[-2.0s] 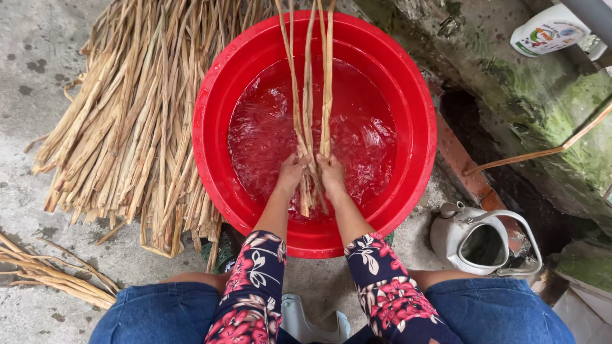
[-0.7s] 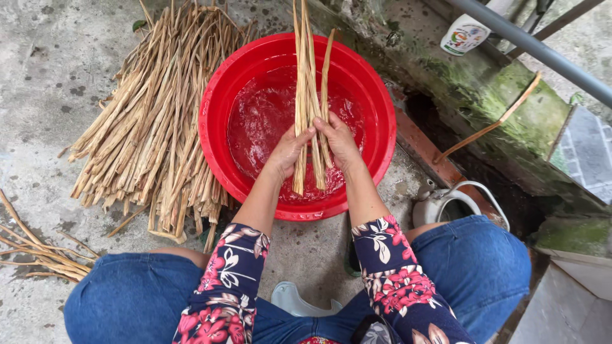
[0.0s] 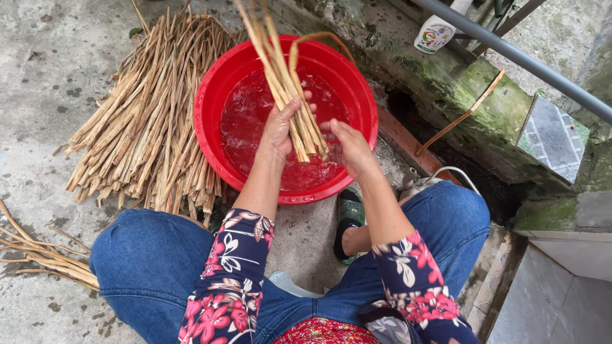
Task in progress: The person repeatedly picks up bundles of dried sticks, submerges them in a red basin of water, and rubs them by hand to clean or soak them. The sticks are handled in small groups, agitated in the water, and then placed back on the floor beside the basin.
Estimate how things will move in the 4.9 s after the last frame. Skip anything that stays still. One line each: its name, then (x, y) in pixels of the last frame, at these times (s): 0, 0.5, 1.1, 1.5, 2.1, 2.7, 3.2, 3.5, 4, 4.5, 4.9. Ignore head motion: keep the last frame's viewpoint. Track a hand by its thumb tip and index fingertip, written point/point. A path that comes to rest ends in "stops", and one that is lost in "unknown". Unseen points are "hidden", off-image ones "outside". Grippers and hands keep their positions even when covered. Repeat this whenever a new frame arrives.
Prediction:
small bundle of dried stalks: (284, 84) (282, 82) (275, 80) (267, 78) (285, 78) (276, 83) (276, 80) (267, 80) (284, 105) (284, 123) (279, 129)
left hand: (300, 100)/(301, 92) (300, 101)/(298, 86) (292, 91)/(288, 73) (290, 89)/(288, 73) (302, 93)/(301, 80) (296, 92)/(295, 82) (299, 92)/(300, 80) (285, 86)/(288, 67) (303, 127)/(306, 135) (271, 157)/(256, 159) (301, 170)/(278, 162)
right hand: (330, 124)/(321, 126) (326, 134)/(323, 131) (322, 115)/(318, 126) (322, 121)/(312, 120) (309, 121)/(305, 124) (304, 138)/(300, 127) (303, 134)/(299, 130) (303, 145)/(297, 122) (291, 167)/(301, 136) (297, 167)/(301, 157) (290, 194)/(284, 188)

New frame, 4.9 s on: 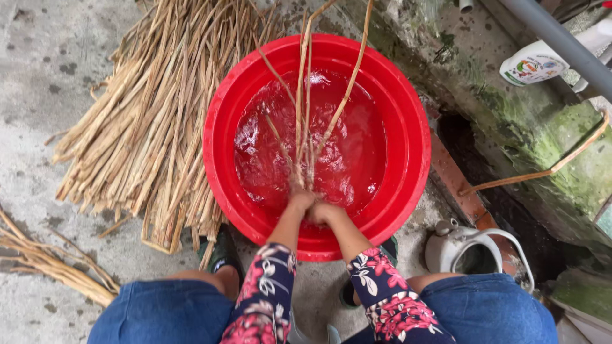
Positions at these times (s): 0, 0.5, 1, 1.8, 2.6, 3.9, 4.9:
small bundle of dried stalks: (304, 134) (295, 108) outside (38, 267) hidden hidden hidden
thicker bundle of dried stalks: hidden hidden hidden hidden hidden (263, 95) (293, 148)
left hand: (323, 186)/(298, 170) (306, 106)/(306, 110) outside (109, 241)/(64, 245) (171, 124)/(117, 99) (287, 115)/(251, 56) (303, 168)/(290, 181)
right hand: (307, 211)/(301, 201) (344, 164)/(333, 159) (325, 174)/(319, 168) (313, 204)/(312, 201) (308, 222)/(308, 217) (319, 191)/(314, 187) (311, 173)/(313, 183)

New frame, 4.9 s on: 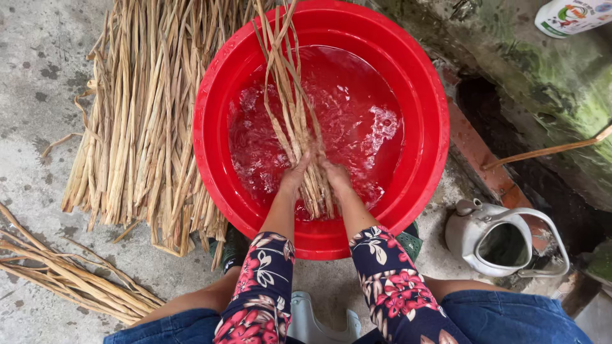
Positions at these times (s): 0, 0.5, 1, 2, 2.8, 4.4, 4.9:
thicker bundle of dried stalks: (297, 129) (302, 119) (309, 114) (334, 115) (317, 118) (295, 143) (299, 160)
left hand: (309, 150)/(298, 164) (301, 138)/(321, 134) (304, 134)/(323, 140) (340, 183)/(335, 183) (313, 122)/(319, 128) (303, 126)/(318, 120) (298, 122)/(315, 121)
right hand: (319, 154)/(322, 164) (310, 137)/(314, 135) (316, 140)/(310, 150) (324, 132)/(334, 126) (311, 114)/(323, 107) (305, 122)/(308, 113) (296, 138)/(298, 123)

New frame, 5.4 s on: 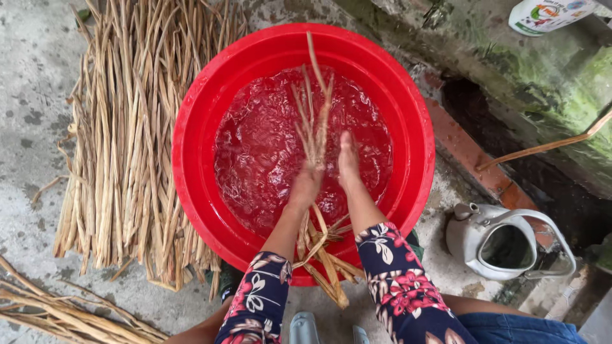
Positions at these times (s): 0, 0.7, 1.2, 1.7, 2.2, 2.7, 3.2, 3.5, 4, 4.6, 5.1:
thicker bundle of dried stalks: (312, 182) (298, 192) (301, 203) (311, 217) (316, 217) (312, 221) (288, 165) (288, 171) (286, 170) (299, 146) (296, 155)
left hand: (321, 170)/(318, 166) (279, 128)/(300, 126) (284, 139)/(301, 134) (312, 165)/(320, 174) (305, 154)/(319, 163) (308, 138)/(318, 147) (247, 96)/(229, 93) (266, 145)/(288, 148) (264, 138)/(290, 142) (299, 157)/(282, 154) (304, 165)/(286, 164)
right hand: (343, 130)/(344, 131) (282, 133)/(291, 108) (289, 145)/(289, 125) (327, 131)/(328, 133) (326, 144)/(319, 148) (312, 126)/(314, 107) (348, 118)/(344, 119) (286, 157)/(307, 139) (276, 157)/(276, 136) (348, 138)/(341, 144) (326, 146)/(319, 158)

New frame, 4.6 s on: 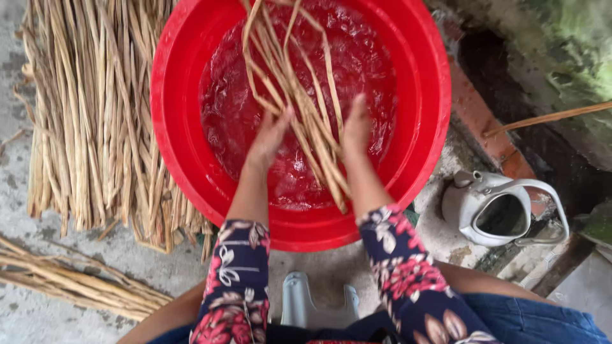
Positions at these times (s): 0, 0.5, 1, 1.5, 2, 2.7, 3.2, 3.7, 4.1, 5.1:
thicker bundle of dried stalks: (296, 100) (292, 111) (296, 115) (289, 88) (295, 84) (293, 89) (285, 112) (305, 78) (326, 76) (338, 71)
left hand: (296, 113)/(276, 109) (301, 122)/(281, 120) (295, 142)/(293, 150) (288, 115)/(305, 113) (302, 113)/(307, 114) (309, 115)/(315, 115) (316, 147)/(314, 153) (317, 90)/(317, 74) (338, 78)/(337, 57) (347, 88)/(347, 72)
right hand: (351, 93)/(342, 100) (326, 102)/(317, 115) (320, 132)/(313, 146) (308, 114)/(305, 119) (349, 99)/(336, 118) (320, 101)/(313, 114) (312, 133)/(311, 141) (338, 86)/(329, 71) (361, 109)/(358, 65) (376, 114)/(382, 58)

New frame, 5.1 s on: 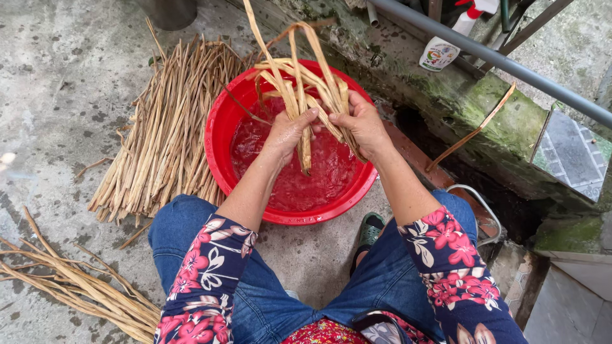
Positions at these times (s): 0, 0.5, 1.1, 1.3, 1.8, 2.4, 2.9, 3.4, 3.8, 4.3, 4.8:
thicker bundle of dried stalks: (310, 100) (312, 103) (310, 108) (307, 107) (304, 108) (296, 106) (284, 107) (246, 94) (238, 84) (249, 143) (278, 160)
single dried stalk: hidden hidden hidden hidden hidden hidden (306, 113) (306, 113) (306, 113) (301, 119) (311, 139)
left hand: (315, 109)/(316, 107) (322, 120)/(328, 122) (314, 119)/(325, 123) (311, 118)/(318, 124) (307, 106)/(315, 117) (288, 114)/(291, 120) (295, 108)/(294, 105) (276, 97)/(266, 89) (263, 91)/(248, 75) (270, 173)/(268, 171) (307, 181)/(309, 184)
right hand: (329, 117)/(329, 94) (327, 111)/(326, 97) (315, 129)/(315, 102) (314, 128)/(314, 99) (307, 126)/(308, 101) (306, 135)/(306, 102) (293, 143)/(301, 102) (334, 107)/(312, 104) (327, 108)/(323, 104) (327, 152)/(332, 135) (313, 174)/(311, 172)

